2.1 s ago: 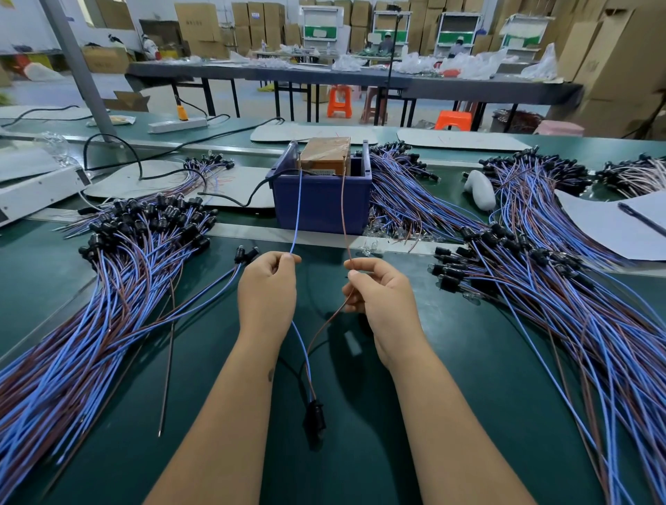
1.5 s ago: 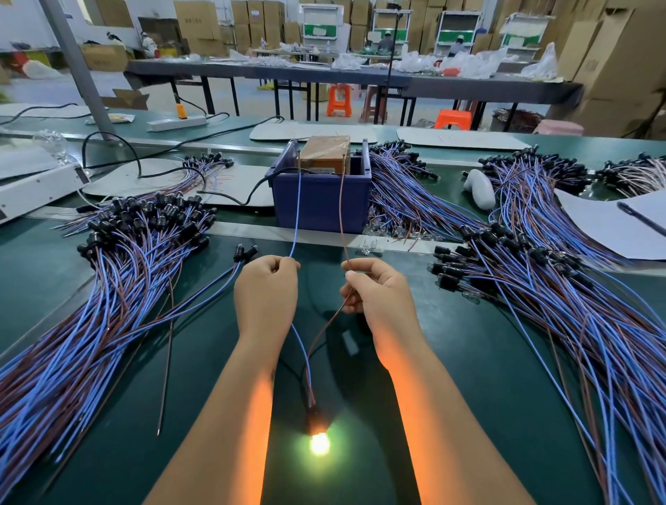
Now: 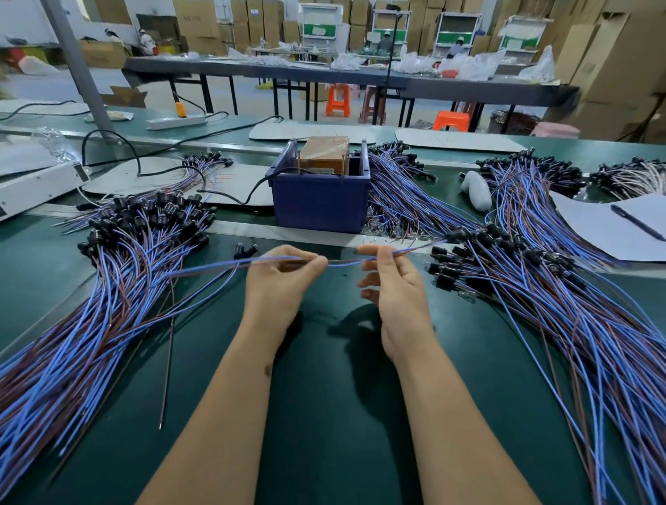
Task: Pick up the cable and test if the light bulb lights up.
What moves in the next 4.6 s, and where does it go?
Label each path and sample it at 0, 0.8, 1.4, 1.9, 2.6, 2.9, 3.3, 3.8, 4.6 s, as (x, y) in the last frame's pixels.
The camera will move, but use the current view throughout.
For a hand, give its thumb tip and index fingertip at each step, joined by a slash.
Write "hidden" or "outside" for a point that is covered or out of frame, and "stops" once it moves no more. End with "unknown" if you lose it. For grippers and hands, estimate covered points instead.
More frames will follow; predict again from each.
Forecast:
blue and brown cable with bulb socket: (338, 263) (548, 354) hidden hidden hidden hidden hidden hidden hidden
blue and brown cable with bulb socket: (177, 306) (177, 306) (177, 306) (178, 316) (376, 264) (385, 289) (342, 281) (356, 287) (359, 286)
left hand: (323, 261)/(320, 263) (402, 324)/(415, 325) (295, 272)/(299, 251) (241, 283)/(231, 256) (371, 284)/(360, 277) (349, 321)/(357, 318) (334, 263)/(345, 265) (307, 267)/(320, 260) (298, 246)/(311, 252)
right hand: (380, 247)/(358, 252) (520, 239)/(520, 247) (328, 285)/(339, 262) (329, 290)/(326, 284) (389, 249)/(358, 256) (377, 256)/(362, 257) (336, 276)/(330, 282) (355, 269)/(346, 260) (361, 277)/(350, 272)

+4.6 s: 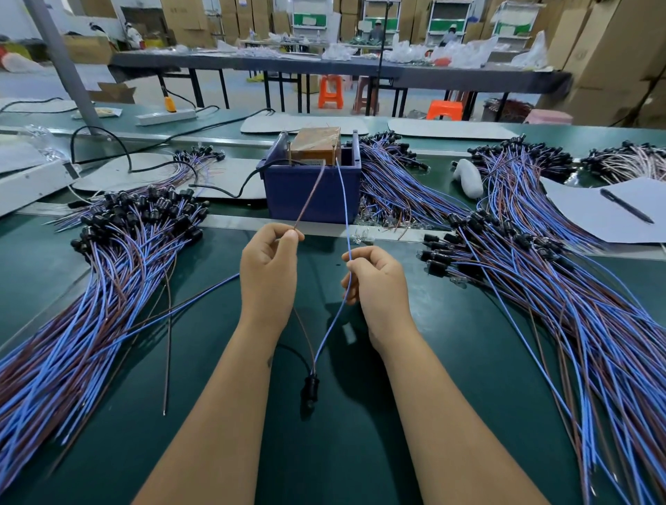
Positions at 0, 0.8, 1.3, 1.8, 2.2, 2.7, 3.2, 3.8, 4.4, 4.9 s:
blue and brown cable with bulb socket: (350, 273) (348, 282) (348, 284) (348, 284) (348, 285) (328, 281) (353, 263) (497, 337) hidden hidden
left hand: (289, 236)/(302, 242) (294, 239)/(311, 240) (286, 237)/(303, 239) (281, 240)/(297, 241) (282, 239)/(298, 239) (315, 247)/(325, 248) (346, 270)/(342, 267) (372, 305)/(400, 305) (310, 266)/(322, 249) (266, 272)/(265, 256)
right hand: (353, 266)/(342, 261) (350, 268)/(339, 267) (348, 270)/(338, 270) (347, 273)/(335, 273) (347, 271)/(335, 271) (334, 261)/(318, 263) (380, 241)/(361, 254) (470, 239)/(474, 269) (391, 252)/(392, 250) (329, 277)/(324, 285)

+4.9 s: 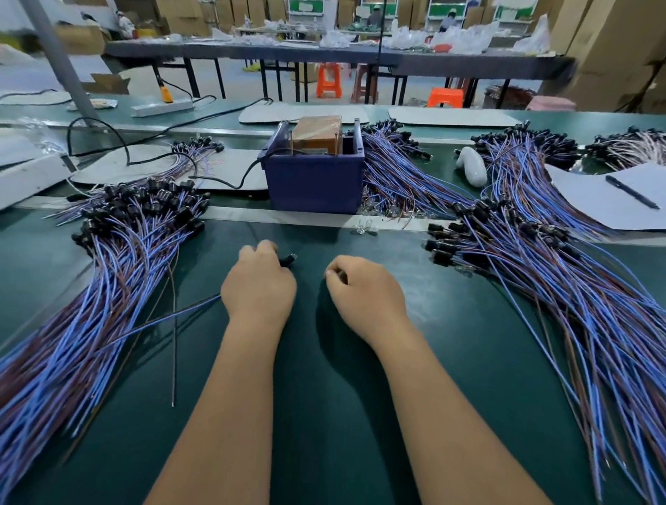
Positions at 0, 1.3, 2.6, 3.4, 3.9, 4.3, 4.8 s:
blue and brown cable with bulb socket: (193, 307) (342, 282) (293, 307) (286, 308) stops
left hand: (270, 264)/(268, 248) (331, 239)/(340, 237) (290, 236)/(306, 236) (281, 235)/(295, 234) (281, 232)/(295, 232) (285, 229)/(299, 229) (288, 229)/(303, 230)
right hand: (334, 268)/(328, 276) (331, 260)/(317, 265) (362, 244)/(348, 233) (359, 246)/(345, 235) stops

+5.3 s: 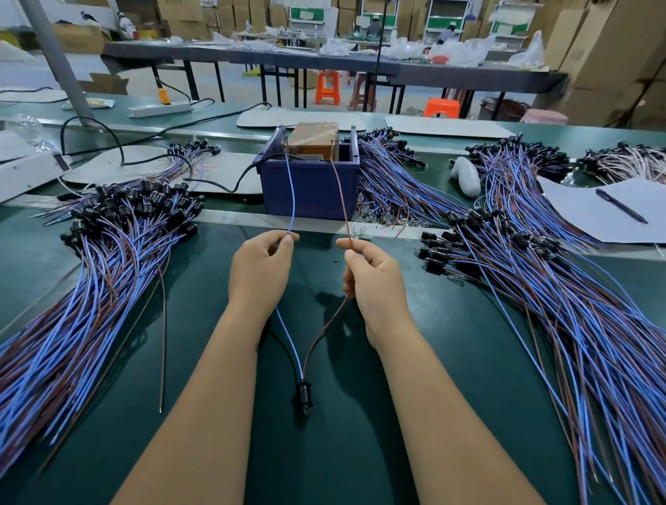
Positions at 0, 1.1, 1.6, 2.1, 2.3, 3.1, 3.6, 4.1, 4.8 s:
blue and brown cable with bulb socket: (278, 311) (278, 312) (272, 309) (262, 307) (261, 307) (289, 314) (300, 295) (330, 240) (499, 338)
left hand: (282, 234)/(297, 236) (283, 236)/(297, 237) (267, 233)/(284, 234) (248, 234)/(266, 231) (249, 234)/(267, 231) (309, 239)/(322, 238) (317, 242)/(327, 248) (295, 232)/(291, 233) (411, 324)/(443, 331)
right hand: (349, 253)/(334, 242) (348, 251)/(335, 239) (348, 252)/(335, 240) (348, 252)/(335, 241) (347, 252)/(335, 240) (323, 259)/(309, 239) (314, 261)/(308, 258) (365, 231)/(351, 230) (475, 233)/(462, 229)

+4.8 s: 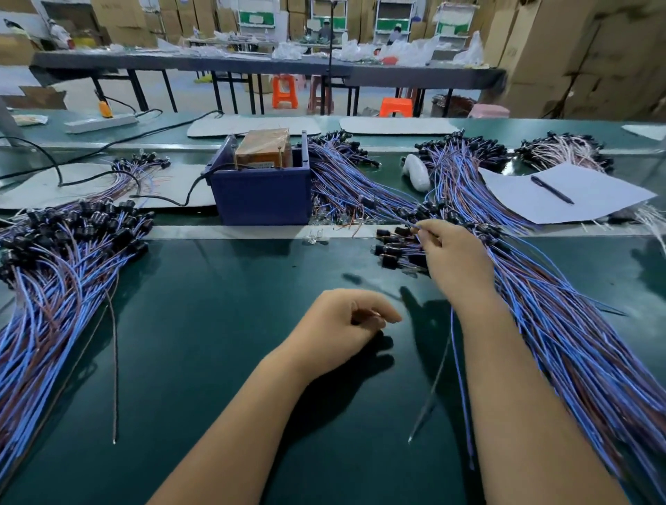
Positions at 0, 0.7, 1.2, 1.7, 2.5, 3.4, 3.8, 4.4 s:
blue and brown cable with bulb socket: hidden hidden hidden (116, 327) (318, 294) (292, 288) (250, 306) (259, 305)
blue and brown cable with bulb socket: hidden hidden hidden (106, 323) (106, 307) stops
left hand: (371, 319)/(399, 322) (286, 273)/(306, 264) (152, 296)/(142, 274) (152, 274)/(160, 277) (302, 270)/(317, 305) (277, 251)/(293, 248) (237, 246)/(255, 244) (241, 261)/(254, 244)
right hand: (423, 227)/(412, 224) (305, 253)/(295, 242) (276, 281)/(265, 281) (277, 279)/(263, 281) (302, 242)/(290, 235) (282, 259)/(271, 257) (315, 243)/(303, 237) (331, 248)/(319, 237)

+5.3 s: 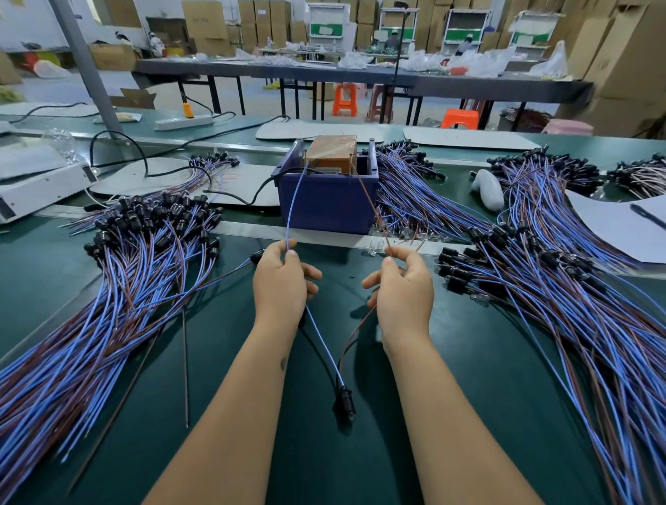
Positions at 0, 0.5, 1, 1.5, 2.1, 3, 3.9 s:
blue and brown cable with bulb socket: (307, 307) (305, 307) (301, 307) (300, 307) (302, 303) (358, 250) hidden
left hand: (287, 252)/(300, 241) (283, 251)/(289, 238) (278, 255)/(281, 238) (277, 256)/(280, 239) (282, 251)/(292, 243) (329, 252)/(326, 254) (354, 282)/(363, 273)
right hand: (390, 259)/(384, 248) (390, 260)/(382, 249) (388, 271)/(380, 257) (386, 273)/(378, 261) (383, 270)/(376, 254) (400, 242)/(379, 242) (408, 252)/(427, 232)

